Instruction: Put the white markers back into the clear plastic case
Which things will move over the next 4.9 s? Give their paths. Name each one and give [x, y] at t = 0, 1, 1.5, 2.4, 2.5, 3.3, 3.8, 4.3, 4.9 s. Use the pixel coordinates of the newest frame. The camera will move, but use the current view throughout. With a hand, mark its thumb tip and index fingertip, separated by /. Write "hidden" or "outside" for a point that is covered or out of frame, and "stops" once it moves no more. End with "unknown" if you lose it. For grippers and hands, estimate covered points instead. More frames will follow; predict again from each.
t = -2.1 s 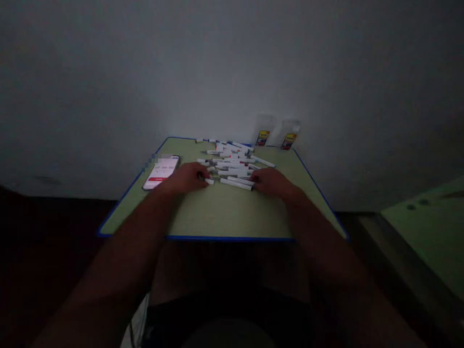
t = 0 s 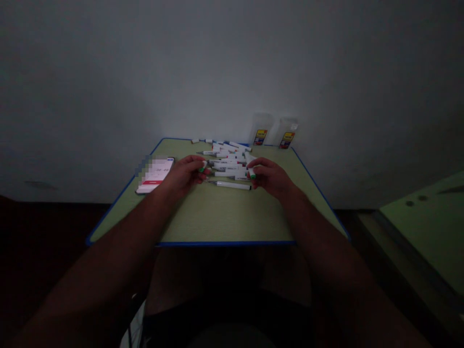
white marker with green end: [249, 167] [247, 168] [248, 168] [241, 165] [240, 167] [235, 174] [234, 173] [235, 171] [236, 168]
white cap with green end: [204, 166] [205, 168] [205, 168] [206, 169] [206, 169] [214, 174] [215, 175] [212, 174] [212, 169]
left hand: [206, 165]/[203, 161] [206, 167]/[204, 162] [205, 168]/[204, 162] [206, 169]/[206, 165] [206, 168]/[205, 166] [213, 173]/[211, 170] [214, 172]/[211, 171] [211, 171]/[210, 172] [215, 174]/[213, 165]
right hand: [253, 172]/[250, 166] [246, 169]/[247, 168] [247, 168]/[252, 163] [254, 169]/[254, 167] [254, 169]/[253, 167] [247, 174]/[249, 173] [245, 171]/[248, 170] [243, 175]/[242, 167] [246, 173]/[245, 167]

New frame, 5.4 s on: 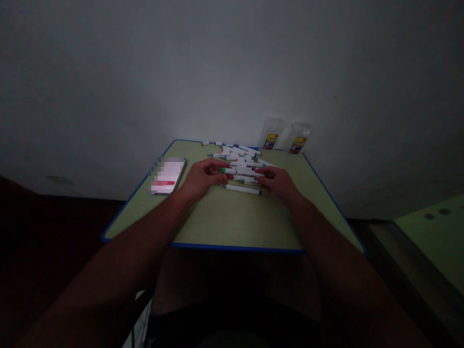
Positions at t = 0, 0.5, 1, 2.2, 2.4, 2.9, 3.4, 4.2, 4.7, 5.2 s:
right hand: [256, 179]/[254, 173] [258, 173]/[257, 170] [257, 175]/[256, 172] [256, 176]/[254, 173] [255, 177]/[253, 174] [258, 175]/[255, 171] [258, 172]/[258, 169] [257, 174]/[258, 173] [262, 170]/[263, 168] [255, 178]/[258, 170]

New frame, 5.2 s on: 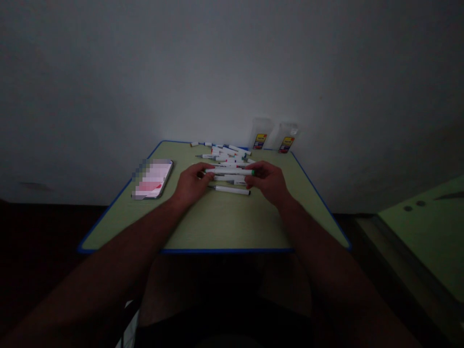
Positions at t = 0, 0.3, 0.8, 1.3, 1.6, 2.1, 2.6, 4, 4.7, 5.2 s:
white marker with green end: [233, 171] [233, 170] [243, 167] [244, 167] [247, 168] [254, 164] [275, 122] [299, 112] [280, 138] [279, 139]
white cap with green end: [210, 171] [211, 172] [221, 172] [224, 171] [230, 173] [238, 168] [258, 126] [290, 120] hidden hidden
right hand: [244, 179]/[246, 170] [245, 175]/[247, 168] [256, 164]/[258, 161] [262, 163]/[262, 160] [265, 162]/[265, 158] [271, 159]/[272, 157] [298, 105]/[300, 109] [318, 91]/[315, 91] [286, 122]/[286, 120] [287, 123]/[285, 123]

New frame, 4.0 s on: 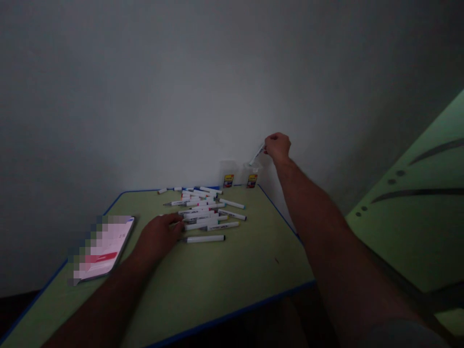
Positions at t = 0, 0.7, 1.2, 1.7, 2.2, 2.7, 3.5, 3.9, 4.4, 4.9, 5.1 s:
white marker with green end: [257, 154] [248, 174] stops
white marker with black end: [204, 239] [204, 239] [204, 239] [204, 239] [204, 239] [204, 239] [203, 239] [203, 237] [210, 217] [219, 218] [223, 216]
left hand: [182, 223]/[183, 220] [182, 223]/[184, 221] [181, 224]/[184, 221] [181, 223]/[184, 220] [176, 220]/[179, 218] [163, 215]/[167, 211] [160, 214]/[162, 209] [165, 219]/[171, 216] [168, 221]/[172, 219] [173, 225]/[175, 223] [174, 227]/[175, 224]
right hand: [267, 141]/[265, 140] [249, 163]/[249, 161] [250, 164]/[249, 163] [251, 160]/[250, 160] [242, 181]/[241, 182] [232, 204]/[229, 204] [214, 238]/[207, 233] [215, 239]/[208, 232] [218, 226]/[214, 219] [221, 218]/[213, 207] [223, 214]/[219, 210]

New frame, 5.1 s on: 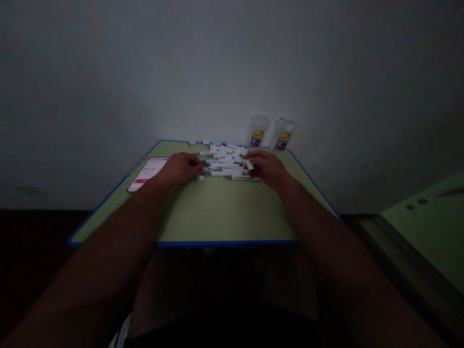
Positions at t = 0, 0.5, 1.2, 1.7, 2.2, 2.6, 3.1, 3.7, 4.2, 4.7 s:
white cap with black end: [200, 178] [200, 178] [202, 178] [203, 175] [203, 160] [199, 156] [198, 155] [198, 158] [200, 162] [201, 163]
left hand: [201, 170]/[202, 168] [202, 171]/[203, 170] [199, 177]/[204, 173] [202, 177]/[204, 174] [206, 161]/[207, 157] [199, 155]/[202, 152] [197, 153]/[201, 149] [198, 153]/[199, 155] [200, 155]/[202, 157] [203, 157]/[205, 160]

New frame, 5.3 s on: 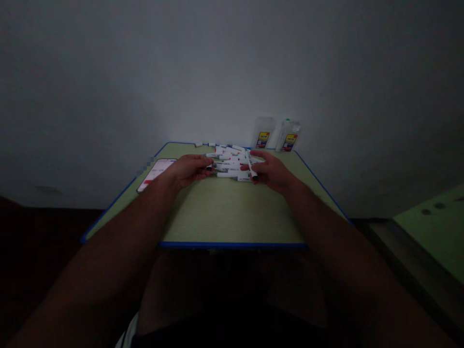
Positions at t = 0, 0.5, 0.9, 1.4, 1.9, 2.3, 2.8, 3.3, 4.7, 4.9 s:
white marker with black end: [252, 166] [250, 166] [249, 166] [251, 165] [245, 163] [240, 165] [237, 167] [236, 167] [243, 166] [242, 166]
white cap with black end: [210, 165] [208, 166] [208, 166] [211, 165] [211, 162] [214, 165] [218, 166] stops
left hand: [212, 162]/[213, 162] [212, 162]/[211, 162] [213, 162]/[210, 163] [212, 163]/[210, 163] [211, 163]/[210, 160] [214, 164]/[213, 163] [218, 167]/[216, 165] stops
right hand: [250, 169]/[250, 154] [248, 168]/[245, 160] [248, 169]/[245, 161] [250, 167]/[251, 164] [251, 163]/[254, 165] [249, 165]/[253, 167] [249, 167]/[251, 168] [246, 168]/[250, 169] [245, 172]/[245, 164] [245, 172]/[245, 165]

